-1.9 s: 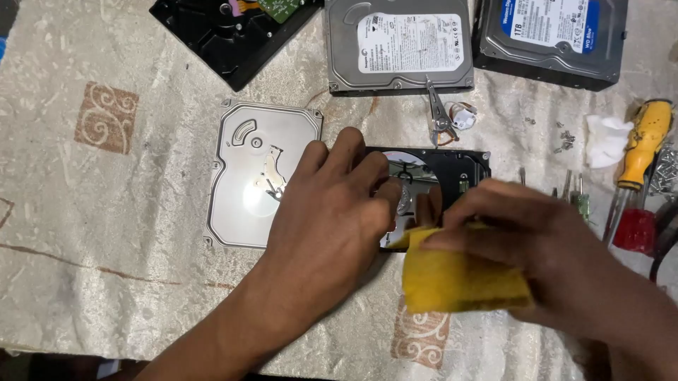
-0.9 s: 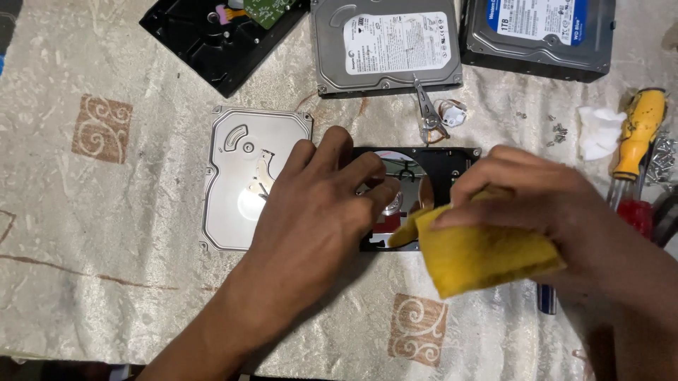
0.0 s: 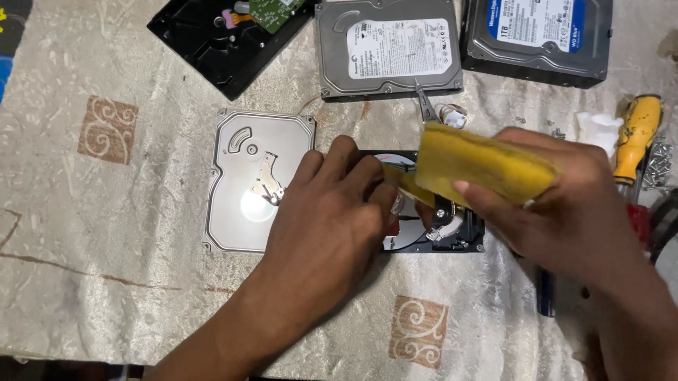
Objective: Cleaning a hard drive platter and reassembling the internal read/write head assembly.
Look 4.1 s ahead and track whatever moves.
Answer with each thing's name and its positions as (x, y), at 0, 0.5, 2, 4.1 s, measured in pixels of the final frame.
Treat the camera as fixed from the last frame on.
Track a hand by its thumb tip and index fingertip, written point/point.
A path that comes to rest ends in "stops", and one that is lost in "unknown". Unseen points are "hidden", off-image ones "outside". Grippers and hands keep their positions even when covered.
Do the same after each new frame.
yellow cleaning cloth: (479, 167) (456, 220) (425, 182) hidden
left hand: (393, 235)/(388, 186) (376, 228)/(390, 196) (404, 223)/(379, 196) (379, 186)/(362, 121)
right hand: (457, 188)/(465, 172) (450, 246)/(449, 239) (427, 202)/(407, 166) unknown

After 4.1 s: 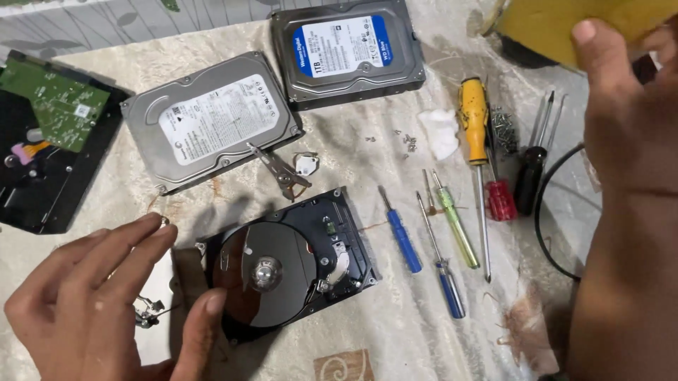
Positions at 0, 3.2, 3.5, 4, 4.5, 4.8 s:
metal magnet bracket with black latch: (148, 310) (148, 310) (148, 310) (148, 310) (142, 304) (134, 304)
left hand: (217, 281)/(168, 227) (280, 355)/(226, 231) outside (75, 320)/(49, 283) (150, 335)/(110, 335) (145, 330)/(125, 332)

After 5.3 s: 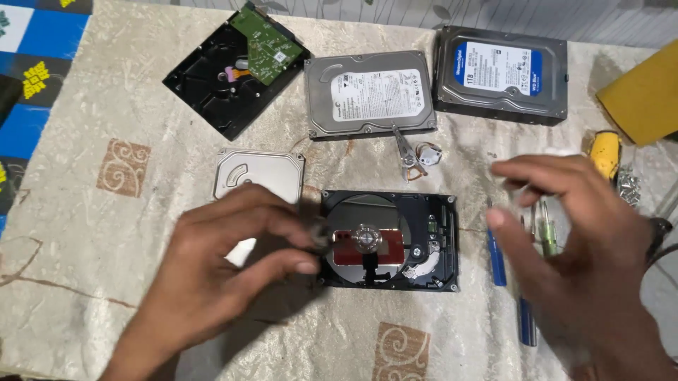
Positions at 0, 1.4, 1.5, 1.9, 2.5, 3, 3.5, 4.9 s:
metal magnet bracket with black latch: (321, 235) (413, 238) (413, 238) (410, 240) (423, 248) (429, 259) (432, 246) (440, 228)
left hand: (318, 259)/(310, 248) (400, 215)/(407, 209) (404, 226)/(406, 207) (417, 261)/(391, 249) (403, 239)/(424, 236) (415, 261)/(424, 256) (413, 251)/(417, 250) (421, 246)/(417, 221)
right hand: (493, 210)/(497, 172) (433, 260)/(430, 262) (434, 259)/(432, 261) (436, 255)/(429, 254) (456, 245)/(443, 245) (451, 243)/(438, 240) (453, 235)/(444, 224) (456, 239)/(452, 228)

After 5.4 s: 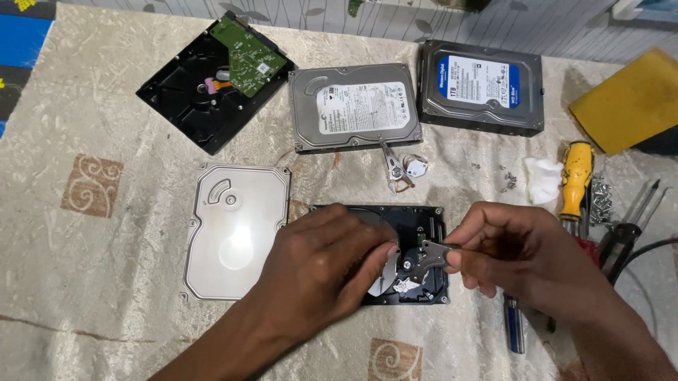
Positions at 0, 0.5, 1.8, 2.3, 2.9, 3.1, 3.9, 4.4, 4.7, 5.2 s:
metal magnet bracket with black latch: (426, 259) (435, 256) (443, 253) (465, 233) (433, 249) (427, 249) (423, 251) (421, 252) (420, 263) (423, 284)
left hand: (394, 243)/(393, 238) (423, 284)/(418, 259) (405, 246)/(383, 252) (365, 207)/(346, 148) (388, 225)/(395, 201) (405, 246)/(411, 217) (410, 250)/(410, 247) (406, 247)/(402, 250) (410, 256)/(408, 258) (412, 260)/(412, 267)
right hand: (449, 258)/(452, 256) (459, 259)/(459, 247) (469, 259)/(470, 244) (489, 240)/(489, 224) (461, 250)/(457, 231) (454, 255)/(449, 237) (451, 261)/(449, 245) (455, 255)/(456, 252) (457, 257)/(452, 244) (432, 289)/(421, 282)

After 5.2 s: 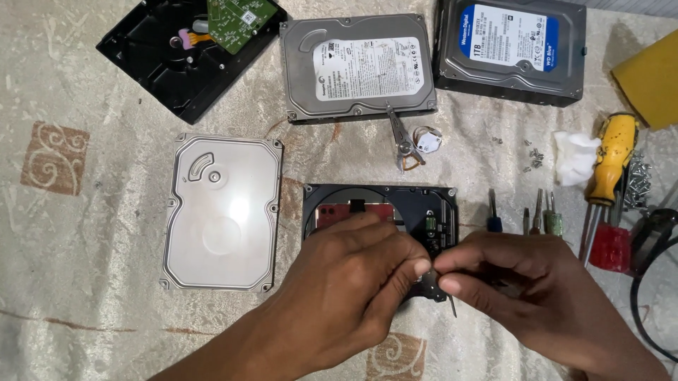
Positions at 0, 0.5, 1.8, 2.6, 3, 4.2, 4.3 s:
metal magnet bracket with black latch: (432, 282) (433, 269) (439, 264) (454, 292) (423, 262) (425, 253) (425, 251)
left hand: (423, 259)/(422, 265) (428, 289)/(407, 262) (429, 284)/(428, 295) (448, 302)/(444, 307) (388, 267)/(384, 271) (390, 256)/(396, 233) (394, 258)/(399, 229)
right hand: (441, 284)/(428, 274) (452, 267)/(445, 265) (468, 272)/(462, 270) (448, 321)/(449, 289) (447, 285)/(454, 260) (447, 260)/(450, 245) (448, 258)/(450, 243)

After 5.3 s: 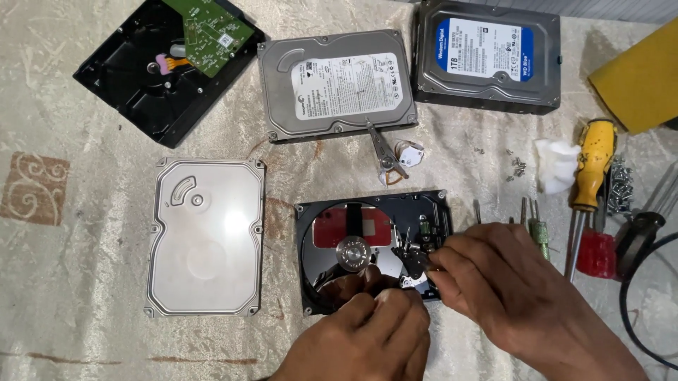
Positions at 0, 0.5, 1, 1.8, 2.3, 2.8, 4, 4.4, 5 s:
metal magnet bracket with black latch: (414, 259) (459, 269) (447, 264) (426, 271) (442, 257) (428, 273) (411, 279) (408, 278) (405, 267)
left hand: (423, 319)/(407, 323) (415, 319)/(414, 315) (419, 300)/(405, 295) (412, 296)/(404, 292) (364, 258)/(350, 271) (382, 273)/(383, 241) (391, 284)/(394, 257) (383, 277)/(387, 256) (380, 270)/(390, 254)
right hand: (430, 275)/(443, 256) (475, 282)/(481, 260) (463, 284)/(462, 274) (440, 294)/(448, 301) (453, 277)/(467, 271) (452, 285)/(456, 262) (443, 277)/(424, 261) (436, 289)/(425, 268) (427, 286)/(421, 264)

